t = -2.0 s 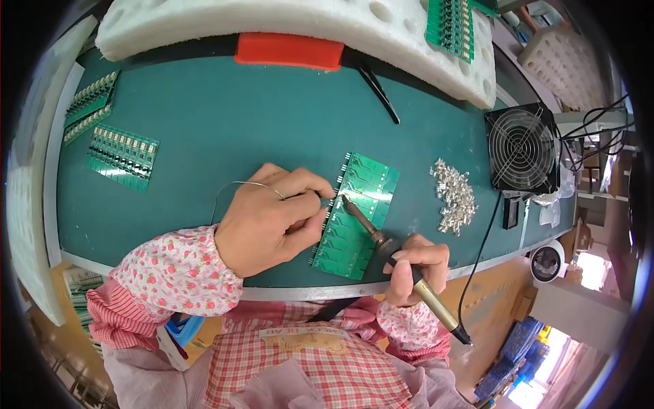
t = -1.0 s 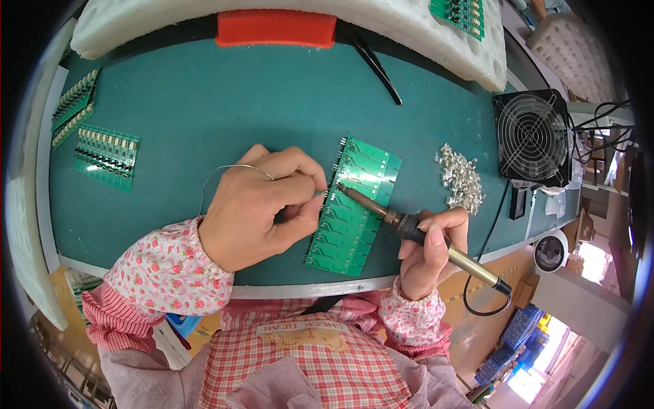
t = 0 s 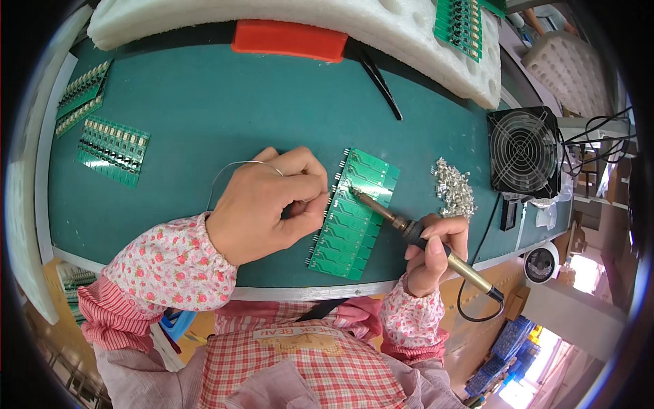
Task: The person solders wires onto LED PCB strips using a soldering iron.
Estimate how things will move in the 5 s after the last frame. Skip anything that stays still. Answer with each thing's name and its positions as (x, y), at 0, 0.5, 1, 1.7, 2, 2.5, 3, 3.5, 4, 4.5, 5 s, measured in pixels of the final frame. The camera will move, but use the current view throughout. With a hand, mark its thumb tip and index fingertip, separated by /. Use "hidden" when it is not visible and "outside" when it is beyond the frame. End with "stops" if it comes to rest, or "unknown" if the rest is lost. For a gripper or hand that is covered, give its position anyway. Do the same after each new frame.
soldering iron: (418, 236) (406, 236) (425, 239) (382, 240) (382, 256) (428, 249) (401, 255) (393, 257) (384, 259) (396, 259) (392, 252)
thin solder wire: (260, 163) (264, 163) (249, 189) (286, 283) (278, 271) (242, 143) (248, 153) stops
left hand: (312, 207)/(294, 213) (319, 202)/(298, 209) (325, 255)/(291, 253) (343, 303)/(339, 303) (316, 288)/(313, 288) (299, 175)/(286, 178) (290, 205)/(265, 210) (302, 206)/(281, 207) (298, 208)/(270, 212) (295, 204)/(271, 208) (301, 204)/(275, 210)
right hand: (437, 239)/(431, 230) (418, 243)/(420, 230) (443, 245)/(438, 237) (355, 245)/(382, 232) (349, 275)/(357, 270) (418, 251)/(431, 239) (404, 253)/(410, 249) (392, 255)/(401, 250) (378, 262)/(393, 259) (398, 261)/(407, 256) (397, 255)/(405, 250)

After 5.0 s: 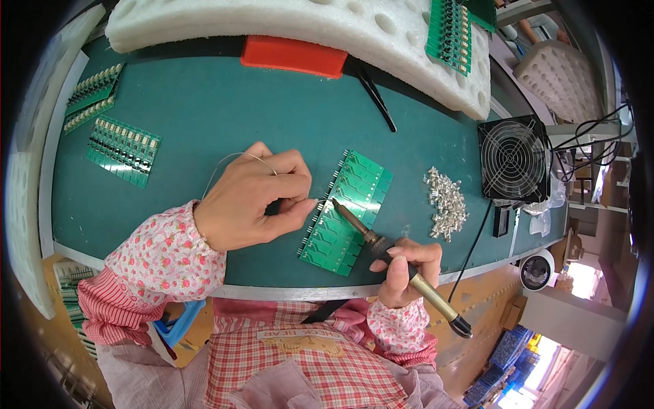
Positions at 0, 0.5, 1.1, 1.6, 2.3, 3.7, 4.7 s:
thin solder wire: (257, 157) (258, 157) (260, 158) (260, 156) (254, 176) (254, 172) (259, 170)
left hand: (302, 208)/(278, 212) (301, 208)/(279, 211) (303, 206)/(284, 209) (301, 208)/(284, 209) (296, 223)/(279, 226) (297, 220)/(283, 222) (303, 218)/(289, 217)

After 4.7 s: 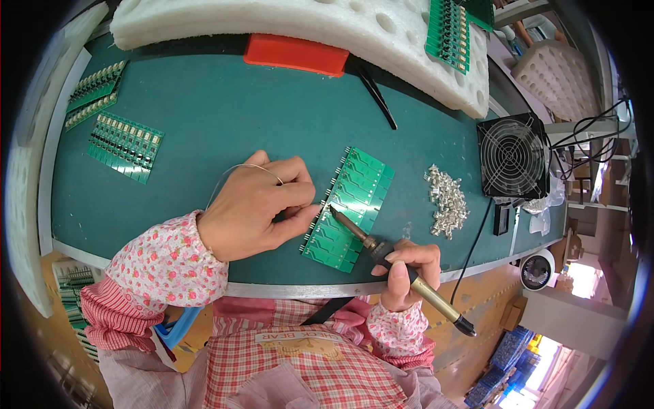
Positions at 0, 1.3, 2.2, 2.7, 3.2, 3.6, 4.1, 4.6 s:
soldering iron: (389, 258) (402, 262) (381, 271) (378, 272) (381, 271) (381, 270) (384, 274) (379, 271)
thin solder wire: (261, 167) (248, 171) (258, 175) stops
left hand: (305, 215)/(291, 213) (288, 222)/(276, 220) (300, 230)/(289, 227) (303, 229)/(298, 224) (304, 227)/(293, 224) (306, 223)/(295, 220) stops
right hand: (392, 261)/(397, 254) (414, 266)/(412, 257) (385, 271)/(390, 266) (380, 276)/(388, 269) (385, 272)/(391, 268) (382, 274)/(390, 268) (388, 277)/(394, 270) (380, 274)/(389, 268)

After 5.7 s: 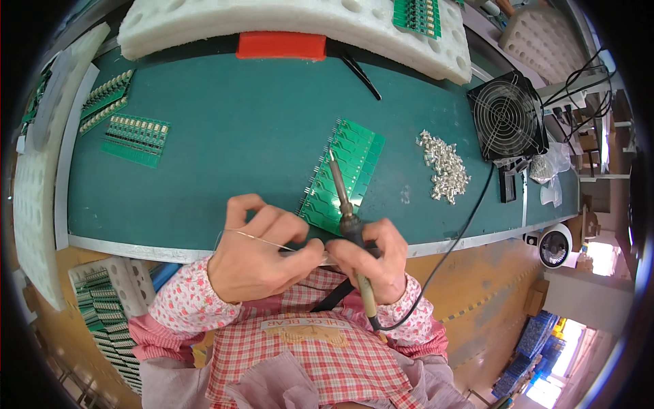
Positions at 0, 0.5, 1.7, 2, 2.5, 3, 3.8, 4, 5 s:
soldering iron: (354, 237) (394, 238) (372, 250) (373, 249) (378, 241) (382, 237) (374, 238) (376, 242) (377, 250)
thin solder wire: (264, 240) (232, 140) (246, 148) (244, 146) (249, 148) stops
left hand: (304, 259)/(306, 251) (279, 181)/(259, 181) (280, 199)/(254, 197) stops
right hand: (337, 259)/(333, 246) (400, 236)/(408, 229) (370, 254)/(380, 247) (370, 254)/(381, 248) (394, 242)/(391, 238) (396, 236)/(396, 230) (386, 243)/(388, 235) (382, 247)/(387, 236) (398, 253)/(390, 247)

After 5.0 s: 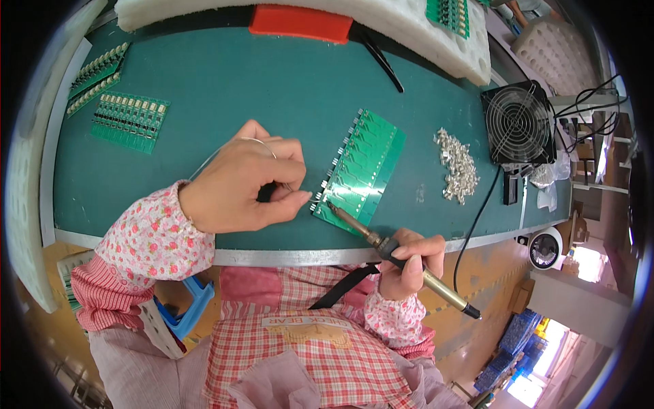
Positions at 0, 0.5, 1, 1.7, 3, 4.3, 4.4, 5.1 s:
right hand: (416, 257)/(405, 249) (413, 259)/(404, 249) (405, 268)/(396, 255) (400, 272)/(397, 255) (415, 254)/(406, 244) (431, 259)/(416, 248) (425, 263)/(413, 252) (405, 264)/(397, 256)

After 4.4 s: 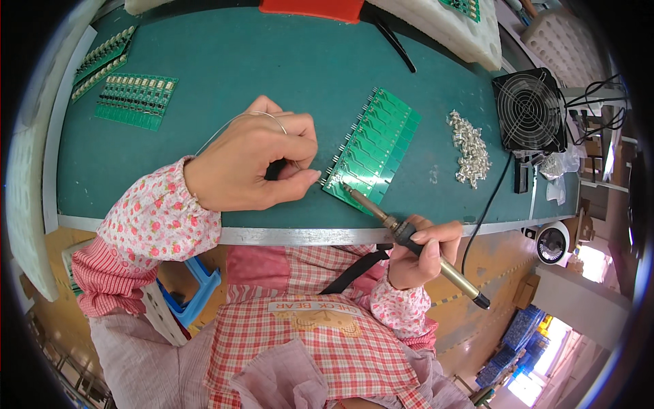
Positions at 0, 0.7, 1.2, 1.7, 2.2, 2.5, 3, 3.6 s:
soldering iron: (410, 238) (396, 240) (393, 246) (402, 241) (399, 239) stops
left hand: (301, 177)/(278, 175) (307, 188)/(288, 183) (307, 187)/(291, 181) (312, 186)/(295, 179) (314, 187)/(296, 180) unknown
right hand: (440, 244)/(427, 233) (420, 244)/(410, 237) (412, 250)/(405, 241) (427, 243)/(415, 239) (423, 240)/(412, 235) (421, 241)/(411, 236) stops

